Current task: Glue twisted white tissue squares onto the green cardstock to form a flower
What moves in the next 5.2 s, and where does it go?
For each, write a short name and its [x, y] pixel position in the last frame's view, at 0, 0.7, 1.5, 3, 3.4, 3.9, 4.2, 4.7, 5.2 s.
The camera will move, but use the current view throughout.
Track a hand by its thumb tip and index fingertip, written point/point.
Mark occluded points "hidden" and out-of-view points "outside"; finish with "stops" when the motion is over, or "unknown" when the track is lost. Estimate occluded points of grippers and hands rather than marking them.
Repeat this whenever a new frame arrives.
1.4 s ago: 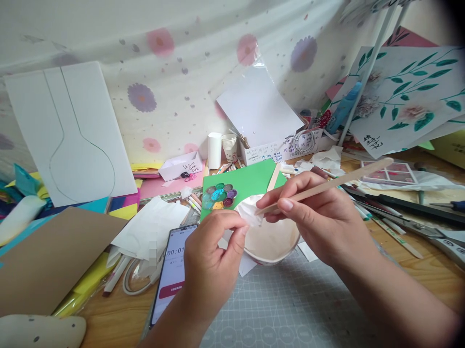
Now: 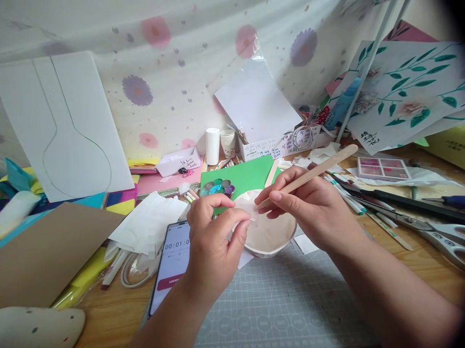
long wooden craft stick: [308, 177] [318, 166] [321, 183] [318, 182] [318, 182] [330, 185] [326, 198] [324, 165] [326, 161]
white tissue square: [248, 210] [242, 226] [245, 222] [247, 227] [247, 226] [244, 213] [240, 213] [247, 210] [244, 210]
left hand: [238, 217]/[248, 220] [248, 223]/[252, 219] [252, 223]/[253, 232] [252, 226]/[256, 232] [253, 227]/[253, 229] [249, 224]/[248, 235] [244, 220]/[246, 231] [241, 215]/[242, 229] [235, 212]/[233, 227]
right hand: [267, 188]/[272, 197] [280, 174]/[288, 181] [285, 201]/[288, 201] [278, 206]/[282, 206] [275, 207]/[279, 208] [273, 205]/[278, 206] [262, 218]/[267, 220] [279, 178]/[283, 183] [282, 172]/[288, 176]

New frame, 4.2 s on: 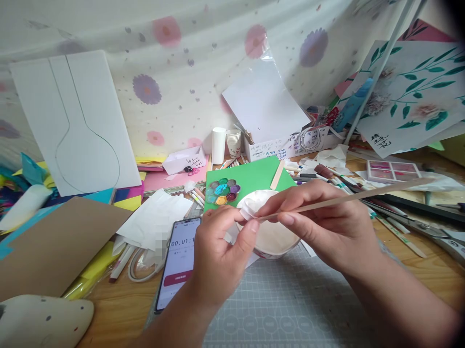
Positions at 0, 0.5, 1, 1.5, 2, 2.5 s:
long wooden craft stick: [343, 199] [338, 166] [339, 163] [336, 163] [334, 217] [394, 175]
white tissue square: [309, 249] [309, 249] [309, 249] [309, 249] [322, 248] [343, 228]
left hand: [253, 219]/[254, 231] [249, 215]/[250, 229] [243, 212]/[241, 226] [247, 214]/[252, 217] [244, 208]/[251, 208] [259, 226]/[265, 223]
right hand: [274, 218]/[280, 220] [290, 178]/[294, 183] [293, 172]/[298, 177] [301, 181]/[307, 183] [321, 251]/[321, 246] [347, 193]/[349, 193]

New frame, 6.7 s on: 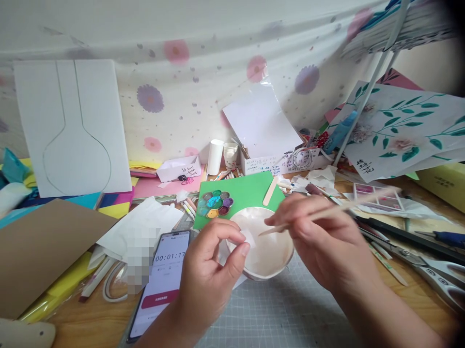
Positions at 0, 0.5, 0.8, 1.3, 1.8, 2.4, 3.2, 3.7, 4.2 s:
long wooden craft stick: [328, 212] [334, 216] [337, 219] [343, 224] [334, 222] [334, 227] [346, 239] [348, 233] [350, 262]
white tissue square: [247, 238] [245, 236] [243, 237] [250, 242] [249, 245] [244, 243] [241, 249] [242, 235] [250, 239]
white tissue square: hidden hidden hidden hidden hidden hidden hidden [231, 251] [247, 268]
left hand: [240, 242]/[245, 246] [237, 238]/[242, 242] [236, 236]/[238, 235] [245, 238]/[247, 238] [248, 238]/[249, 247] [238, 232]/[240, 244] [238, 226]/[239, 243] [227, 224]/[219, 216] [254, 243]/[249, 249]

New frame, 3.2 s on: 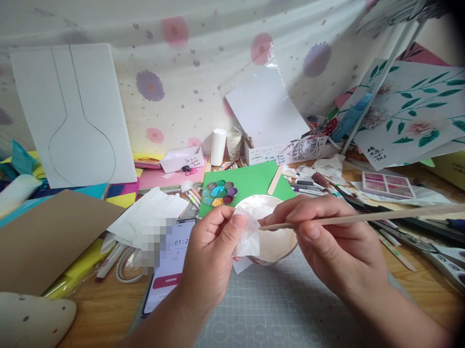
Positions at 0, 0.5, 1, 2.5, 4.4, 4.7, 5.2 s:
long wooden craft stick: [362, 217] [365, 211] [365, 241] [370, 231] [340, 177] [328, 198] [352, 201]
white tissue square: [248, 232] [249, 218] [257, 222] [255, 224] [276, 207] [267, 228] [263, 232]
white tissue square: hidden [237, 235] [253, 250] [226, 313] stops
left hand: [244, 210]/[245, 228] [233, 208]/[225, 201] [260, 227]/[255, 233] [252, 215]/[251, 234] outside [260, 234]/[261, 234] [255, 227]/[258, 230]
right hand: [301, 227]/[293, 223] [301, 220]/[294, 219] [285, 236]/[276, 238] [291, 235]/[283, 238] [306, 189]/[302, 193] [290, 212]/[285, 216] [304, 212]/[296, 208]

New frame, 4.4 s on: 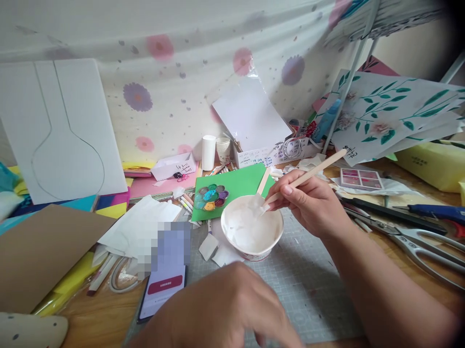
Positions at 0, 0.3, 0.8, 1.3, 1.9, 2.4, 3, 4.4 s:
long wooden craft stick: [307, 176] [296, 193] [310, 194] [321, 212] [317, 219] [317, 218] [316, 222] [321, 204]
white tissue square: [257, 206] [250, 225] [246, 228] [246, 223] [244, 226] [246, 229] [246, 229] [238, 219]
left hand: outside [245, 231]/[246, 231] [240, 225]/[243, 228] [236, 224]/[244, 226] [235, 225]/[242, 231] [237, 227]/[244, 236] [237, 227]/[244, 236] [228, 217]/[233, 226]
right hand: [280, 188]/[279, 192] [267, 209]/[263, 213] [277, 207]/[270, 204] [266, 221]/[261, 220] [266, 224]/[259, 224] [264, 224]/[259, 226] [262, 226]/[256, 230] [270, 214]/[264, 217]

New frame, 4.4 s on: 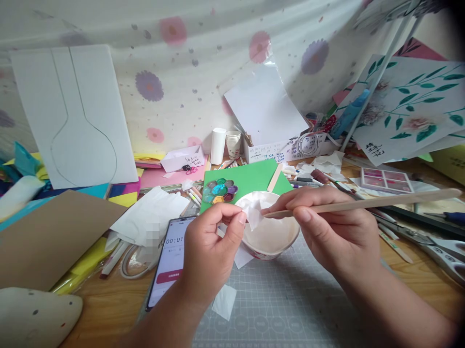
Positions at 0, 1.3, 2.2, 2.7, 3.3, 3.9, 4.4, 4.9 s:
long wooden craft stick: [361, 204] [338, 196] [354, 212] [355, 213] [355, 218] [356, 232] [356, 225] [359, 222]
left hand: [241, 212]/[246, 221] [239, 210]/[245, 219] [246, 215]/[255, 227] [245, 215]/[254, 227] [246, 216]/[255, 226] [246, 212]/[257, 219] [247, 217]/[255, 225] [245, 215]/[250, 223]
right hand: [291, 212]/[286, 215] [281, 211]/[276, 215] [279, 220]/[277, 223] [279, 221]/[276, 225] [278, 225]/[273, 228] [274, 228]/[266, 232] [276, 224]/[267, 230] [280, 219]/[272, 221]

